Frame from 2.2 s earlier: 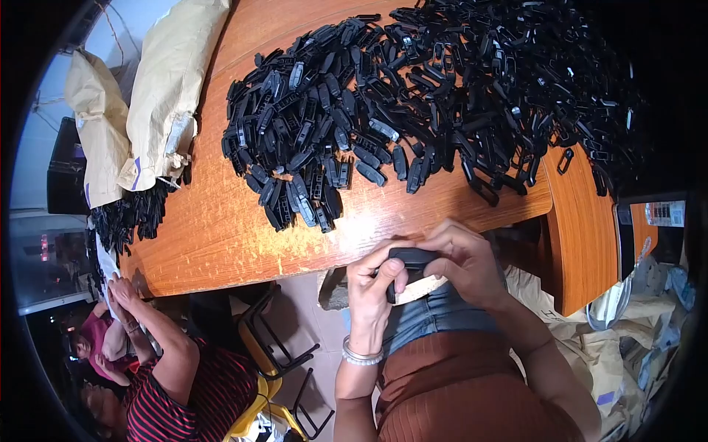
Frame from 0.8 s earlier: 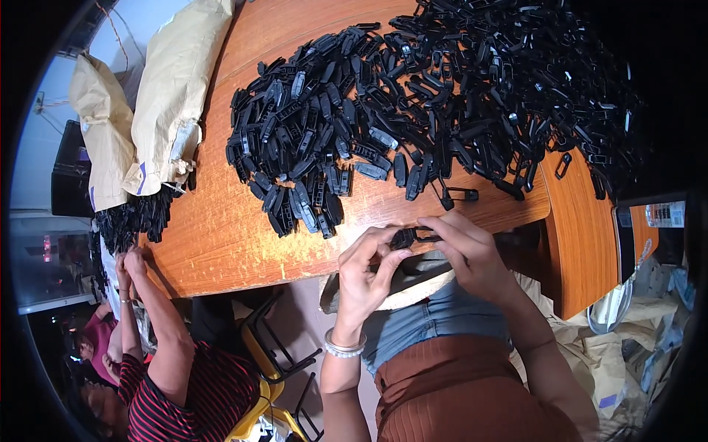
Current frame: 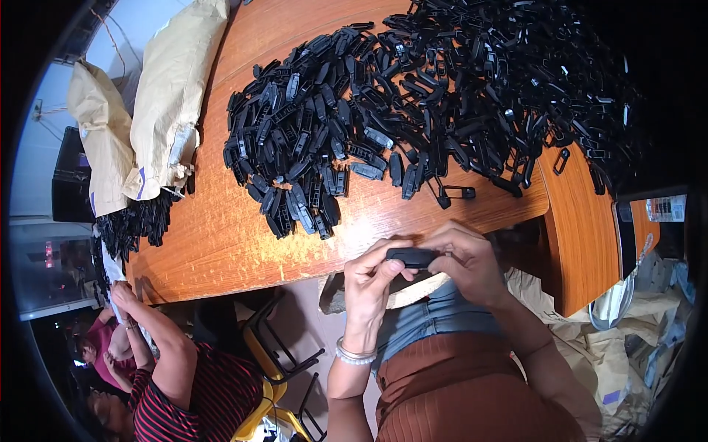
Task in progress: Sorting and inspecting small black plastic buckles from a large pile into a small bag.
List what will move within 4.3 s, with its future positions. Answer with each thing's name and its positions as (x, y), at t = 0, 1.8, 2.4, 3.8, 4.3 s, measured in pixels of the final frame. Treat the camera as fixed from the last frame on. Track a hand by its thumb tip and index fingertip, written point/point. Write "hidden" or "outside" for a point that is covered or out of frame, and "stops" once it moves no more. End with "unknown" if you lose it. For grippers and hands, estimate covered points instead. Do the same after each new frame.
black plastic buckle: hidden hidden hidden (411, 238) (427, 244)
left hand: (400, 259)/(405, 241) (411, 233)/(408, 216) (421, 239)/(415, 223) (415, 239)/(413, 223) (418, 250)/(420, 231)
right hand: (433, 264)/(423, 252) (438, 227)/(420, 209) (446, 237)/(430, 219) (435, 248)/(420, 226) (441, 247)/(436, 213)

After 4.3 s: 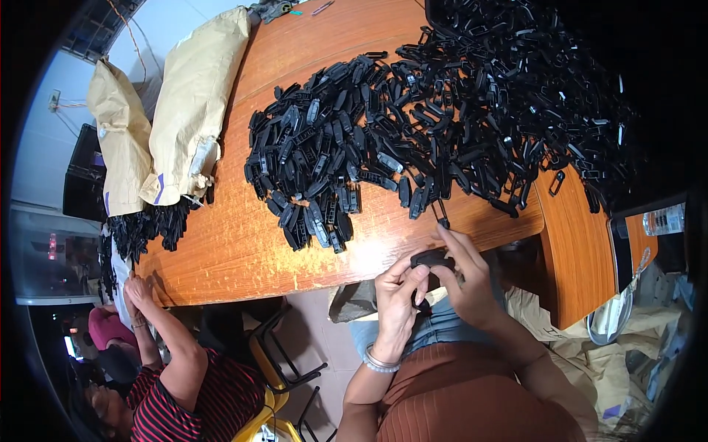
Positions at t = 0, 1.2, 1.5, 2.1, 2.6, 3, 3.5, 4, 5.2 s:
black buckle loop: (441, 213) (438, 218) (445, 231) (434, 234) (428, 240) (419, 232) (423, 225) (407, 260) hidden
black buckle body: hidden hidden hidden hidden hidden (261, 141) (246, 182) (387, 265) hidden
left hand: (422, 265)/(424, 249) (408, 165)/(394, 146) (296, 137)/(277, 126) (329, 142)/(309, 128) (277, 122)/(268, 110) (218, 128)/(235, 118) (262, 184)/(255, 190) (390, 276)/(383, 255) (285, 262)/(311, 272)
right hand: (443, 262)/(438, 231) (443, 225)/(438, 212) (448, 234)/(443, 226) (432, 237)/(427, 225) (428, 243)/(423, 231) (422, 235)/(417, 225) (428, 228)/(419, 215) (412, 270)/(392, 247) (441, 250)/(432, 248)

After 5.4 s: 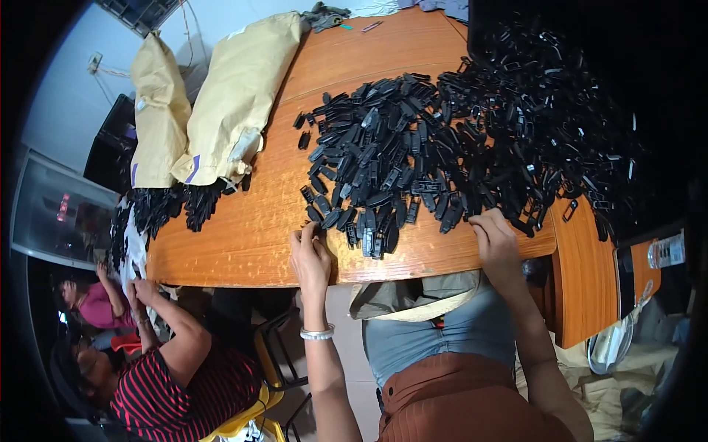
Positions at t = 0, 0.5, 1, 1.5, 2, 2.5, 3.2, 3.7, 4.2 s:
black buckle body: (313, 229) (306, 245) (431, 259) (443, 247) (438, 257) (444, 271) hidden hidden hidden
black buckle loop: hidden (471, 225) (469, 237) (461, 244) (459, 256) hidden hidden hidden hidden
black buckle loop: hidden hidden hidden hidden (450, 236) (450, 236) (445, 243) (469, 238) (453, 269)
black buckle body: hidden hidden (393, 238) (393, 238) (393, 238) (393, 238) (384, 234) (409, 241) (436, 268)
left hand: (314, 241)/(312, 227) (318, 243)/(307, 237) (436, 270)/(431, 254) (444, 262)/(442, 243) (439, 268)/(436, 250) (443, 274)/(446, 262) (388, 231)/(380, 226) (412, 249)/(405, 238) (438, 275)/(439, 260)
right hand: (479, 225)/(476, 221) (476, 230)/(481, 222) (486, 237)/(475, 223) (467, 253)/(456, 234) (468, 267)/(457, 242) (460, 280)/(454, 259) (452, 248)/(450, 236) (471, 246)/(470, 224) (454, 278)/(447, 257)

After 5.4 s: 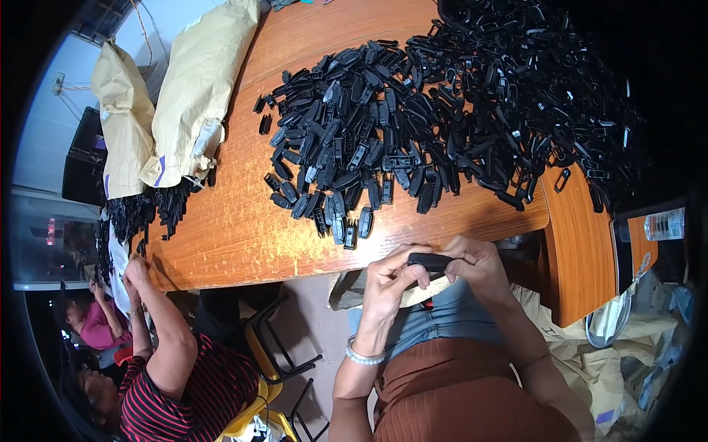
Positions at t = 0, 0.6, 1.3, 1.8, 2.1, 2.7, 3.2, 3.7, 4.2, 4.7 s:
black buckle body: (365, 222) (374, 217) (433, 244) (437, 232) (441, 246) (423, 255) (428, 261) hidden hidden hidden
black buckle loop: hidden hidden hidden (454, 228) (452, 223) (440, 256) hidden hidden hidden hidden
black buckle loop: hidden hidden hidden (454, 207) (454, 207) (454, 207) (454, 207) (454, 213) (460, 213) (443, 260)
black buckle body: (351, 234) (351, 234) (351, 234) (351, 234) (351, 234) (351, 234) (351, 234) (351, 234) (379, 241) (424, 262)
left hand: (422, 267)/(428, 250) (376, 224)/(364, 219) (436, 253)/(429, 234) (441, 244)/(438, 231) (443, 251)/(441, 232) (426, 264)/(423, 246) (421, 265)/(425, 248) (416, 277)/(412, 262) (385, 247)/(372, 239) (426, 278)/(423, 260)
right hand: (448, 273)/(442, 263) (467, 187)/(474, 179) (469, 210)/(469, 200) (469, 228)/(459, 216) (461, 228)/(457, 209) (450, 262)/(435, 245) (446, 270)/(436, 252) (466, 234)/(462, 231) (463, 218)/(469, 206) (449, 270)/(435, 252)

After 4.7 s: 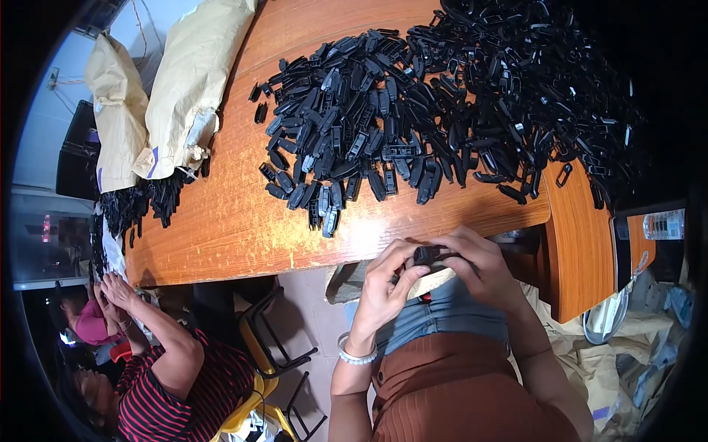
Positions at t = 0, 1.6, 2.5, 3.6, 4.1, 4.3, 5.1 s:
black buckle body: hidden (430, 213) (433, 242) hidden hidden hidden hidden
black buckle loop: hidden (473, 213) (449, 242) hidden hidden hidden hidden
black buckle loop: hidden (448, 190) (448, 190) (448, 190) (443, 195) (465, 206) (435, 237)
black buckle body: hidden (374, 185) (374, 185) (374, 185) (372, 192) (410, 224) (416, 238)
left hand: (426, 270)/(423, 252) (429, 224)/(421, 203) (434, 253)/(431, 234) (420, 266)/(421, 248) (378, 200)/(367, 209) (414, 237)/(407, 215) (417, 250)/(410, 227)
right hand: (450, 263)/(435, 244) (470, 218)/(475, 209) (455, 249)/(445, 225) (447, 259)/(438, 241) (452, 197)/(458, 189) (451, 211)/(450, 198) (445, 248)/(430, 222)

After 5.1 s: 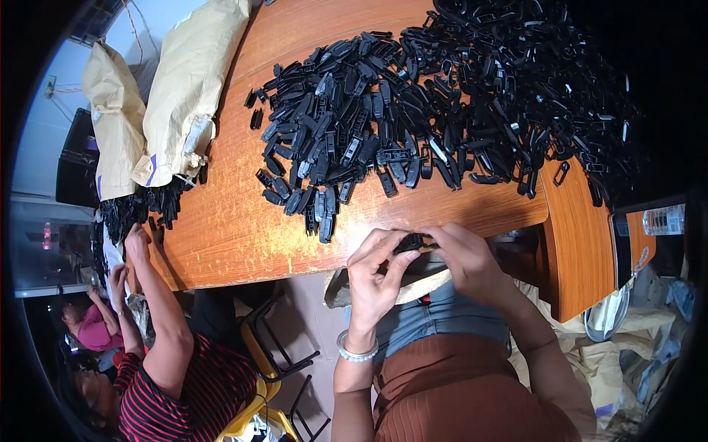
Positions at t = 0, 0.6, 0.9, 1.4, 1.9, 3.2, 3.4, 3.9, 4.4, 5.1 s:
black buckle body: (412, 242) (425, 246) (413, 219) hidden hidden hidden hidden hidden hidden hidden
black buckle loop: hidden hidden hidden hidden hidden (441, 206) (441, 211) (458, 207) (436, 239) hidden
black buckle body: hidden hidden hidden (413, 189) (413, 189) (413, 189) (413, 189) (411, 213) (419, 238) (387, 246)
left hand: (413, 253)/(406, 231) (413, 249)/(420, 232) (398, 216)/(412, 205) (383, 173)/(383, 153) (413, 236)/(410, 216) (424, 274)/(416, 258) (412, 224)/(410, 206) (411, 228)/(400, 204) (419, 249)/(418, 232) (358, 221)/(390, 235)
right hand: (441, 251)/(426, 226) (439, 259)/(432, 240) (435, 219)/(426, 217) (436, 178)/(429, 170) (446, 204)/(431, 187) (461, 211)/(453, 202) (455, 209)/(441, 200) (460, 219)/(454, 196) (443, 246)/(429, 227) (436, 230)/(434, 216)

